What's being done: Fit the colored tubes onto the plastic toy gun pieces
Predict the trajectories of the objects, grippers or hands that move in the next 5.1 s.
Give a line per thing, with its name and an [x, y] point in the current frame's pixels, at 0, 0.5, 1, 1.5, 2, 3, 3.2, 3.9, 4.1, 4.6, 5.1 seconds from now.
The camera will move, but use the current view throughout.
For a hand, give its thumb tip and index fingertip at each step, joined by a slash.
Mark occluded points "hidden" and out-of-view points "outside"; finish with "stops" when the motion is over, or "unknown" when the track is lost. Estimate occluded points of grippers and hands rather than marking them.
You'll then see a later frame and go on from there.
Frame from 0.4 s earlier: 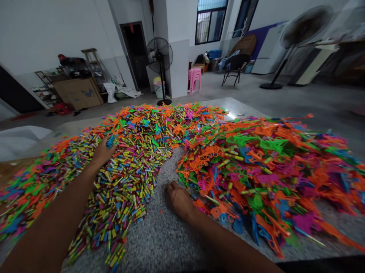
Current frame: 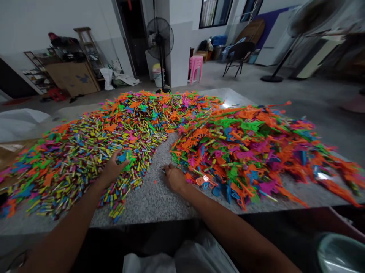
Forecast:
blue toy gun piece: [122, 158] [121, 162] [116, 152] [143, 165] [145, 167] hidden hidden hidden hidden hidden hidden
blue toy gun piece: hidden hidden hidden hidden hidden [125, 166] [116, 164] [130, 174] [135, 175] [145, 173] [144, 176]
pink foil tube: hidden hidden hidden hidden hidden hidden hidden [152, 163] [154, 170] [158, 168] [155, 174]
left hand: [129, 159]/[123, 150] [125, 164]/[120, 156] [119, 156]/[115, 156] [146, 171]/[144, 169] [150, 173]/[147, 171] [129, 166]/[127, 162] [119, 163]/[120, 161] [128, 168]/[126, 166] [135, 168]/[133, 165] [146, 179]/[147, 172] [146, 178]/[142, 173]
right hand: [166, 173]/[166, 170] [167, 178]/[168, 174] [159, 183]/[158, 178] [153, 175]/[154, 173] [158, 176]/[156, 177] [173, 147]/[170, 149] [152, 168]/[151, 169] [145, 168]/[147, 168] [147, 175]/[148, 171] [152, 172]/[153, 170] [149, 181]/[149, 179]

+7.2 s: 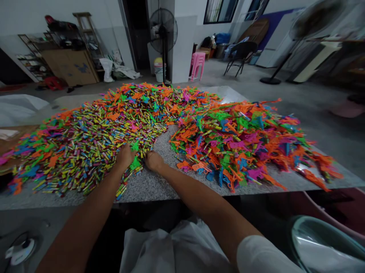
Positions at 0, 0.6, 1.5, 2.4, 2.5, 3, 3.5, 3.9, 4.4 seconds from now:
green toy gun piece: [135, 163] [135, 163] hidden [133, 164] [128, 163] [121, 159] [128, 157] [131, 157] [138, 162]
small foil tube: hidden hidden hidden hidden hidden [144, 155] [138, 161] [141, 158] [146, 163]
left hand: [135, 151]/[131, 145] [134, 153]/[129, 153] [141, 152]/[136, 152] [134, 166]/[131, 165] [131, 164]/[127, 165] [122, 159]/[117, 160] [133, 157]/[130, 155] [135, 157]/[133, 156] [142, 161]/[140, 161]
right hand: [146, 158]/[146, 157] [144, 155]/[145, 153] [146, 156]/[148, 154] [144, 158]/[143, 159] [139, 160]/[140, 160] [143, 155]/[139, 155] [139, 160]/[138, 159] [143, 159]/[141, 158] [146, 166]/[146, 168]

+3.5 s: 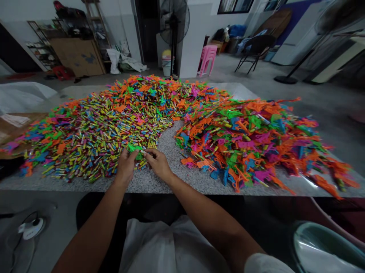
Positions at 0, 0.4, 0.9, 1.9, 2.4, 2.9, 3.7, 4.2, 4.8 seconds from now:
green toy gun piece: [135, 149] [137, 149] [144, 155] hidden hidden hidden hidden hidden hidden
pink toy gun piece: [140, 121] [140, 121] [140, 121] [134, 122] [131, 146] [143, 148] [142, 147] [151, 148] hidden
small foil tube: [144, 153] [147, 151] [152, 156] hidden hidden hidden hidden hidden hidden
yellow foil tube: hidden hidden hidden hidden [157, 140] [156, 148] [154, 149] [159, 149] hidden
left hand: [139, 149]/[136, 147] [142, 149]/[139, 148] [148, 154]/[146, 154] [138, 123]/[134, 122] [134, 144]/[130, 145] [147, 145]/[143, 146] [147, 146]/[142, 146] [149, 143]/[146, 145] [124, 111]/[120, 106]
right hand: [145, 153]/[143, 151] [149, 151]/[147, 151] [152, 159]/[152, 161] [156, 143]/[158, 142] [155, 143]/[155, 145] [156, 147]/[155, 149] [154, 150]/[152, 148] [161, 149]/[159, 152] [163, 147]/[161, 149]

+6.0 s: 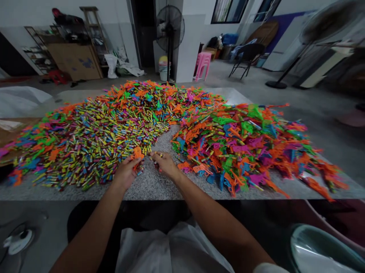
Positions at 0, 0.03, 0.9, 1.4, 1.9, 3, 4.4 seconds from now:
orange toy gun piece: [138, 154] [138, 154] [148, 158] [148, 153] hidden hidden hidden
left hand: [142, 159]/[138, 156] [142, 159]/[139, 156] [151, 161]/[149, 162] [154, 155]/[151, 156] [161, 124]/[161, 123] [174, 121]/[174, 117] [148, 156]/[151, 156]
right hand: [151, 153]/[153, 160] [152, 153]/[152, 159] [155, 154]/[156, 157] [166, 154]/[166, 157] [171, 170]/[170, 166] [167, 173]/[168, 172] [163, 152]/[164, 153]

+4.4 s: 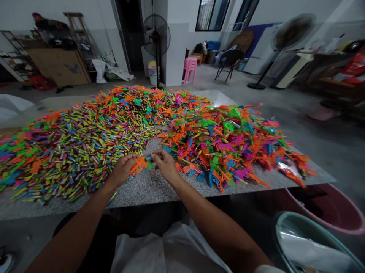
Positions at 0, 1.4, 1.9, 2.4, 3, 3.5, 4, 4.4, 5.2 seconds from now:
green toy gun piece: [149, 163] [148, 167] [148, 169] [147, 173] hidden hidden hidden hidden hidden
orange toy gun piece: [138, 165] [137, 171] [137, 173] [136, 177] [127, 176] [118, 172] [123, 168] [133, 167] [134, 176]
blue foil tube: [150, 159] [153, 161] [154, 162] [154, 168] hidden hidden hidden hidden hidden
yellow foil tube: hidden hidden hidden hidden hidden hidden [135, 158] [139, 162] [139, 168]
left hand: [137, 160]/[141, 160] [141, 165]/[140, 164] [143, 166]/[141, 164] [142, 168]/[140, 168] [129, 171]/[131, 164] [121, 170]/[119, 162] [129, 168]/[121, 166] [134, 168]/[136, 167] [137, 174]/[133, 180]
right hand: [152, 154]/[153, 156] [158, 160]/[155, 160] [157, 162]/[155, 161] [156, 169]/[154, 169] [183, 129]/[180, 130] [141, 153]/[142, 150] [136, 161]/[136, 159] [140, 163]/[139, 162] [142, 167]/[139, 166]

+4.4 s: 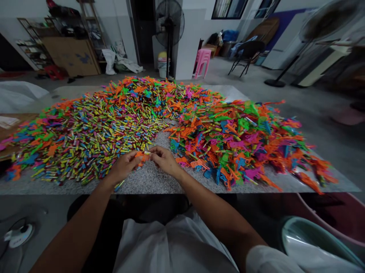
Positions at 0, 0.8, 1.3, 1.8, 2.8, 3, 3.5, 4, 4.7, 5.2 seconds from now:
orange toy gun piece: [142, 158] [143, 166] [145, 168] [163, 162] hidden hidden hidden hidden hidden hidden
green toy gun piece: hidden hidden hidden hidden [152, 115] [140, 124] [119, 146] [132, 147] [139, 150] [140, 154]
yellow foil tube: [148, 153] [148, 159] [150, 160] [169, 156] hidden hidden hidden hidden hidden hidden
pink foil tube: hidden hidden hidden hidden hidden hidden [154, 136] [147, 144] [149, 152] [149, 156]
left hand: [143, 158]/[144, 157] [146, 164]/[142, 169] [148, 165]/[143, 170] [149, 164]/[148, 163] [152, 112]/[150, 115] [142, 120]/[140, 122] [126, 146]/[123, 147] [137, 151]/[136, 150] [143, 153]/[141, 154] [147, 160]/[147, 160]
right hand: [149, 154]/[148, 153] [151, 158]/[148, 157] [153, 160]/[149, 159] [171, 154]/[169, 154] [164, 162]/[165, 165] [160, 137]/[160, 139] [153, 137]/[155, 138] [146, 145]/[145, 145] [153, 152]/[150, 150] [151, 154]/[149, 154]

